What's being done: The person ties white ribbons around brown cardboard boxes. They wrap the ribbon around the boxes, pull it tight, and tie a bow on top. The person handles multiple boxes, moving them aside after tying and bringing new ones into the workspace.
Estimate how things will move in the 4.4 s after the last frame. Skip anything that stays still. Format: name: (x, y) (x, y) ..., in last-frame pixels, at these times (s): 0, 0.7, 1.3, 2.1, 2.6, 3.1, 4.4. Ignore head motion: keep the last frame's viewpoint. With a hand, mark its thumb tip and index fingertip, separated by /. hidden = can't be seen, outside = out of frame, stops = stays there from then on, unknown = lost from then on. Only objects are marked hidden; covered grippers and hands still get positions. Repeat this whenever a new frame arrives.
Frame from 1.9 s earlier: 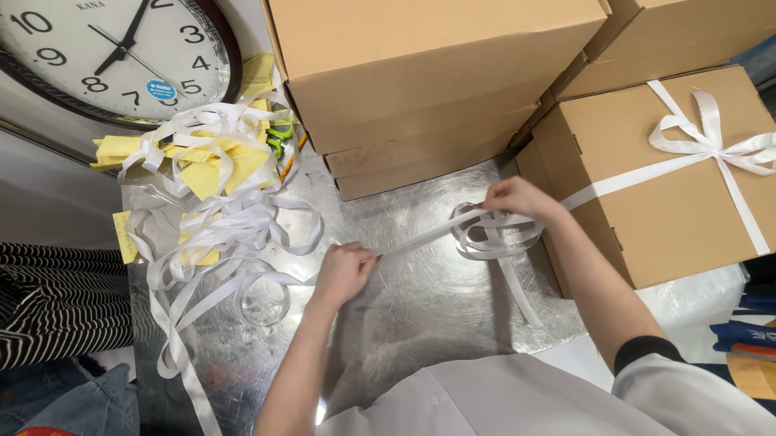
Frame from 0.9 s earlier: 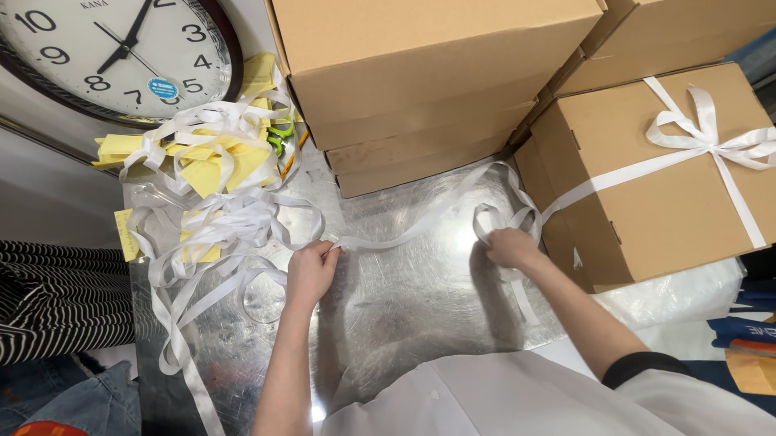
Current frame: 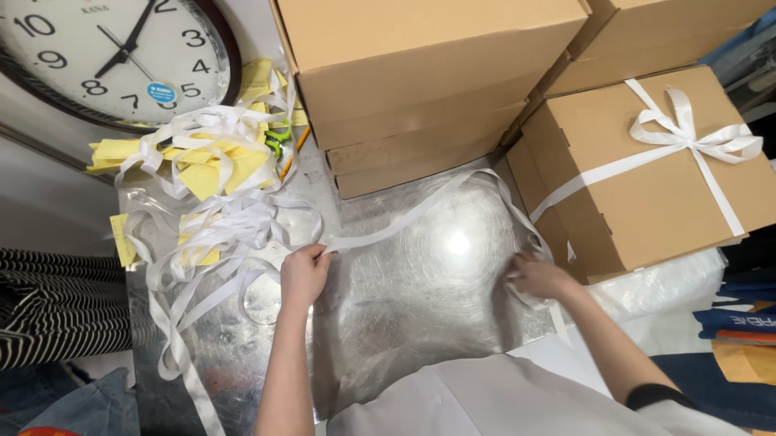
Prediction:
long white ribbon: (400, 224) (362, 241) (362, 254) (381, 255) (389, 253) (387, 245) (279, 376)
flat brown cardboard box: (427, 39) (427, 39) (427, 39) (427, 39) (427, 39) (427, 39) (419, 4)
left hand: (327, 255)/(330, 252) (308, 262)/(315, 253) (270, 294)/(276, 271) (357, 293)/(339, 265) (347, 296)/(332, 271) (343, 293)/(327, 267) (297, 25)/(315, 31)
right hand: (513, 281)/(513, 259) (417, 242)/(408, 210) (433, 248)/(435, 221) (425, 264)/(432, 237) (444, 254)/(453, 231) (441, 248)/(453, 227) (571, 2)/(561, 36)

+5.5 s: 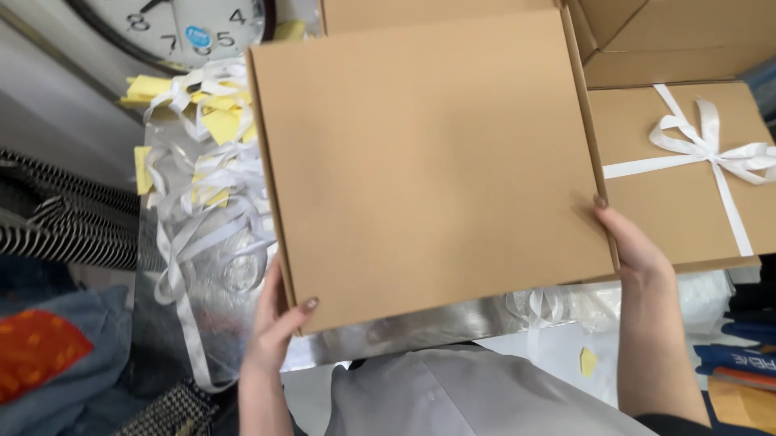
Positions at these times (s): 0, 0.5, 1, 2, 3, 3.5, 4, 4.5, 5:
long white ribbon: (242, 269) (242, 269) (242, 269) (518, 200) (512, 181) (531, 157) (454, 117) (416, 201) (404, 219)
flat brown cardboard box: (430, 170) (429, 251) (408, 236) (399, 237) stops
left hand: (312, 304)/(298, 244) (336, 352)/(322, 302) (327, 316)/(304, 275) (272, 239)/(269, 248) (257, 241)/(260, 235) (255, 231)/(269, 241) (299, 261)/(283, 263) (270, 296)/(262, 287) (265, 316)/(256, 298)
right hand: (596, 201)/(573, 203) (541, 257)/(527, 258) (508, 240)/(507, 235) (514, 207)/(515, 210) (520, 205)/(516, 212) (576, 184)/(573, 194) (445, 144)/(421, 132) (81, 334)/(134, 292) outside

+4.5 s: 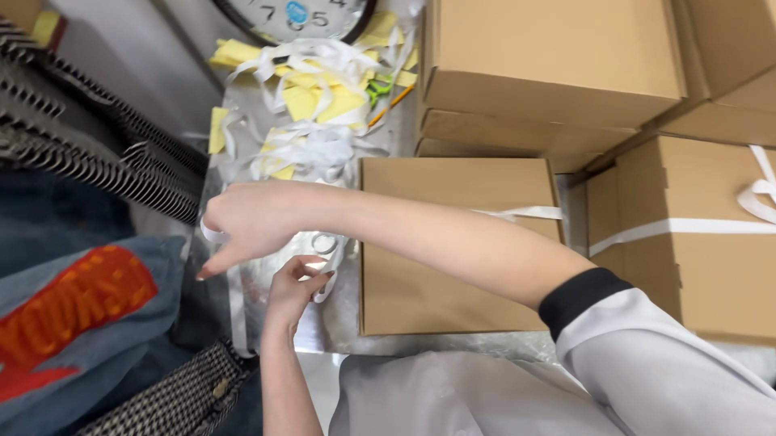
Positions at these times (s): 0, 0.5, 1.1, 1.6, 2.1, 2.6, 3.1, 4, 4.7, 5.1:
long white ribbon: (521, 213) (518, 227) (411, 230) (417, 219) (367, 215) (363, 212) (389, 207) (397, 205) (418, 208) (390, 201)
left hand: (329, 275)/(322, 264) (326, 293)/(320, 274) (334, 269)/(328, 232) (344, 242)/(336, 211) (346, 234)/(347, 229) (336, 228)/(339, 226) (315, 221)/(317, 229) (298, 231)/(301, 242) (319, 232)/(322, 234) (353, 217)/(359, 212)
right hand: (199, 275)/(242, 245) (116, 307)/(95, 293) (326, 282)/(329, 275) (540, 127)/(526, 195) (381, 245)/(378, 212) (385, 216)/(371, 208) (455, 201)/(453, 212) (464, 177)/(478, 194) (343, 262)/(319, 208) (413, 194)/(417, 210)

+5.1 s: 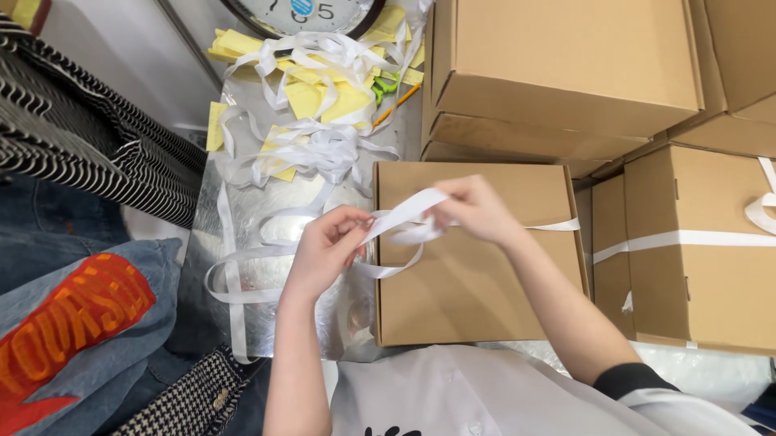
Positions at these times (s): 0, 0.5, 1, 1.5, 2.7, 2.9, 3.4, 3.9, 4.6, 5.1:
long white ribbon: (406, 213) (459, 237) (493, 226) (513, 219) (453, 249) (454, 251) (453, 251) (463, 250) (472, 248) (469, 254)
left hand: (366, 228)/(373, 223) (363, 238)/(354, 213) (346, 228)/(349, 235) (348, 242)/(347, 242) (368, 274)/(368, 283) (367, 275)/(366, 285) (368, 280)/(368, 289) (369, 282)/(368, 292) (374, 304)/(372, 307) (386, 320)/(371, 336)
right hand: (428, 204)/(432, 221) (769, 134)/(726, 174) unknown

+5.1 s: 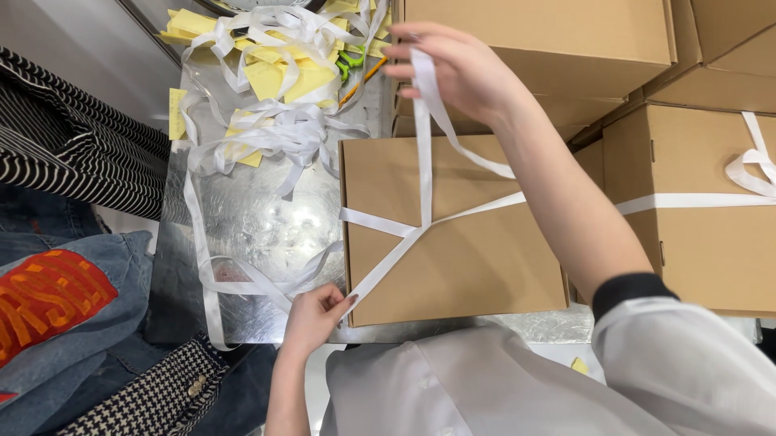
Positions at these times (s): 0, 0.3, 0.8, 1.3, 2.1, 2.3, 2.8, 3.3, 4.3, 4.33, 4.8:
long white ribbon: (424, 226) (419, 230) (414, 232) (416, 231) (410, 220) (406, 214) (405, 220) (404, 222) (399, 223) (399, 224) (398, 213)
left hand: (353, 298)/(338, 315) (356, 304)/(338, 320) (356, 304)/(335, 321) (357, 302)/(337, 320) (400, 316)/(390, 333) (413, 320)/(410, 326) (414, 309)/(412, 313) (421, 326)/(418, 329) (402, 383)/(402, 384) (399, 386)/(400, 386) (362, 417)/(364, 418)
right hand: (415, 42)/(390, 32) (304, 13)/(307, 12) (322, 45)/(327, 7) (396, 205)/(387, 175) (395, 182)/(387, 147) (393, 174)/(387, 141) (424, 217)/(422, 186) (411, 214)/(405, 190) (397, 224)/(401, 186) stops

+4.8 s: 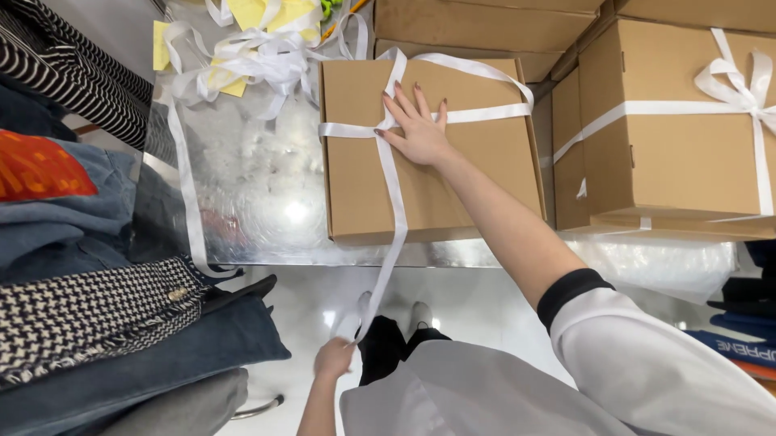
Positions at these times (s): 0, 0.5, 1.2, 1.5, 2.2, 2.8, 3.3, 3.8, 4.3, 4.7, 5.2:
long white ribbon: (381, 131) (386, 133) (391, 122) (396, 125) (417, 115) (434, 124) (449, 117) (467, 93) (469, 89) (468, 92) (458, 99)
left hand: (350, 345)/(352, 350) (334, 281)/(334, 272) (356, 94)/(352, 95) (404, 93)/(379, 103) (430, 97)/(432, 100) (452, 99)/(453, 101) (477, 95)/(474, 95) (484, 80)/(480, 79) (474, 69)/(472, 71) (462, 70)/(457, 72) (437, 71)/(435, 73)
right hand: (380, 131)/(385, 96) (383, 133)/(387, 99) (381, 122)/(398, 74) (391, 142)/(411, 141) (422, 158)/(426, 161) (445, 148)/(448, 151) (475, 152)/(475, 156) (493, 161)/(493, 167) (475, 198)/(474, 201) (457, 199)/(457, 200) (435, 195)/(436, 196)

